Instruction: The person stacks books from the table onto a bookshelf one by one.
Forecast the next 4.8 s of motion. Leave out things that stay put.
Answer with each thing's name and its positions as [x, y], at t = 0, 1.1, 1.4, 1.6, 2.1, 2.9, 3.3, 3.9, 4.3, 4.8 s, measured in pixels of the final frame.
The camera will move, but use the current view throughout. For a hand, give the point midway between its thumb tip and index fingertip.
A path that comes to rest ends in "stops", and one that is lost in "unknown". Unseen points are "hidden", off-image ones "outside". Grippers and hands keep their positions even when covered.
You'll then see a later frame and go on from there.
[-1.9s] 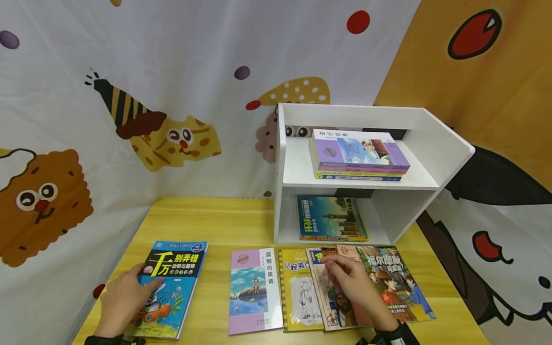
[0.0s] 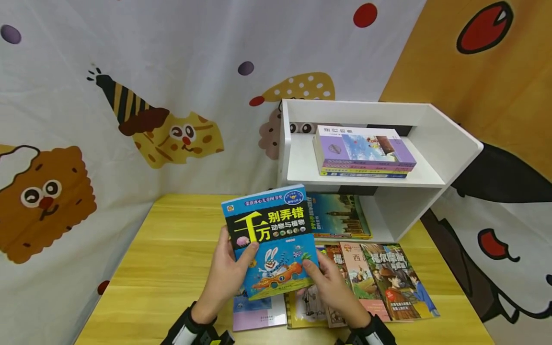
blue book with rabbit cover: [272, 244] [290, 249] [295, 225] [305, 229] [332, 243] [341, 233] [342, 237] [341, 225] [338, 216] [337, 213]
left hand: [253, 230] [257, 218] [249, 212] [259, 219] [291, 238] [309, 234] [312, 248] [312, 249] [312, 234] [311, 238]
right hand: [305, 254] [339, 240] [355, 238] [357, 242] [383, 250] [385, 236] [379, 250] [379, 241] [377, 233] [375, 232]

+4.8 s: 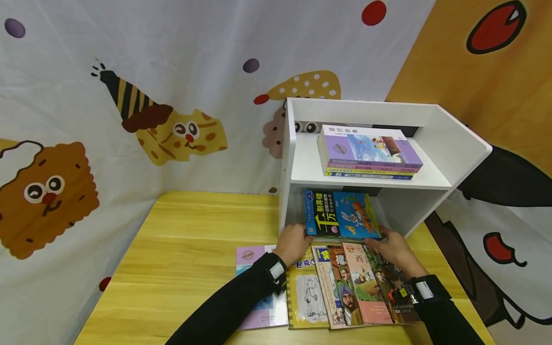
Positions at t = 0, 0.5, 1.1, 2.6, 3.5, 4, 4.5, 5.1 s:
detective comic book with white title: [395, 287] [395, 287] [395, 287] [395, 286] [376, 283] [366, 270] hidden [356, 260]
left hand: [314, 239] [313, 239] [312, 239] [307, 239] [306, 233] [314, 228] [333, 239] [315, 214]
right hand: [378, 234] [377, 231] [380, 231] [409, 275] [396, 268] [390, 244] [359, 248] [392, 237]

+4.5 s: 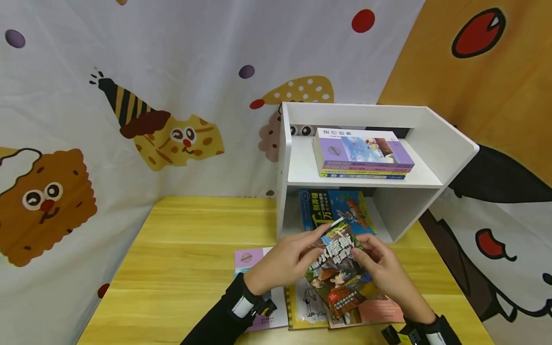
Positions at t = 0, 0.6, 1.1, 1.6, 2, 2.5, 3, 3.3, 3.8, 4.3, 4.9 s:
detective comic book with white title: [342, 268] [341, 236] [347, 223] [379, 191] [375, 167] [375, 160] [368, 149] [365, 145] stops
left hand: [330, 238] [312, 214] [306, 203] [334, 181] [341, 169] [340, 167] [338, 159] [334, 156] [333, 155] [330, 156] [319, 201]
right hand: [356, 247] [387, 235] [392, 243] [427, 205] [426, 175] [420, 174] [413, 163] [411, 159] [409, 156] [409, 157] [391, 209]

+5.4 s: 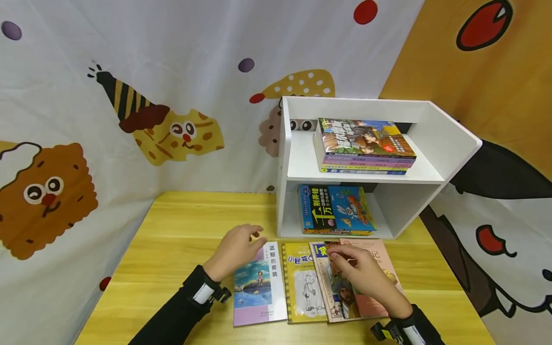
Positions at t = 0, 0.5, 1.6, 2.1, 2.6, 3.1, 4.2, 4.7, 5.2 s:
purple and white book with whale cover: [259, 282] [260, 281] [279, 256] [300, 257] [314, 258] [311, 238] [340, 228] [339, 225] [339, 218]
left hand: [268, 236] [251, 258] [260, 232] [273, 235] [284, 227] [276, 219] [317, 228] [322, 230] [315, 226]
right hand: [332, 255] [310, 270] [304, 269] [330, 256] [343, 247] [360, 241] [382, 229] [378, 226] [369, 228]

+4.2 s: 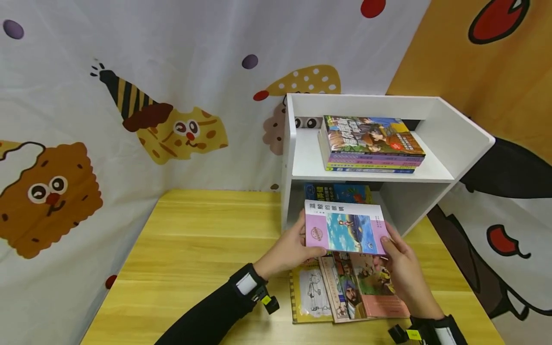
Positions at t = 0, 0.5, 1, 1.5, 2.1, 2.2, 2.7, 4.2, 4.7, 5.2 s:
purple and white book with whale cover: [346, 228] [339, 225] [344, 216] [348, 210] [350, 209] [351, 209] [364, 211] stops
pink Journey to the West book: [375, 278] [375, 278] [375, 278] [375, 278] [375, 278] [375, 278] [375, 278] [378, 278] [398, 271] [390, 274]
left hand: [322, 228] [327, 229] [320, 225] [321, 227] [318, 228] [317, 228] [313, 228] [308, 251] [320, 227] [337, 240]
right hand: [389, 229] [385, 226] [375, 227] [370, 223] [370, 222] [371, 222] [380, 231] [384, 251] [382, 236] [357, 236]

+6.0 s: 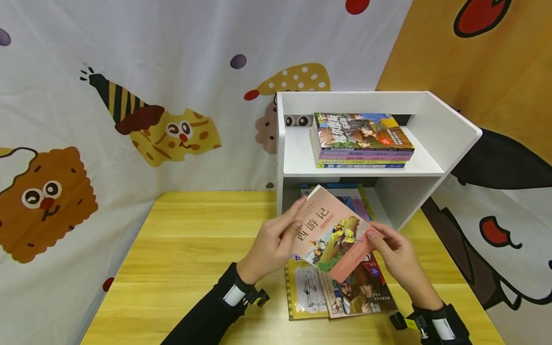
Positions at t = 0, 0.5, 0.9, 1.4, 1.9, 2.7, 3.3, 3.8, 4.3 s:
pink Journey to the West book: [332, 234] [328, 212] [333, 216] [362, 193] [373, 165] [379, 159] [379, 154] [375, 145] [370, 138]
left hand: [305, 212] [285, 199] [293, 205] [318, 203] [333, 171] [338, 165] [339, 167] [339, 160] [337, 153]
right hand: [372, 230] [378, 229] [380, 232] [417, 206] [431, 176] [432, 173] [431, 171] [422, 162] [417, 154]

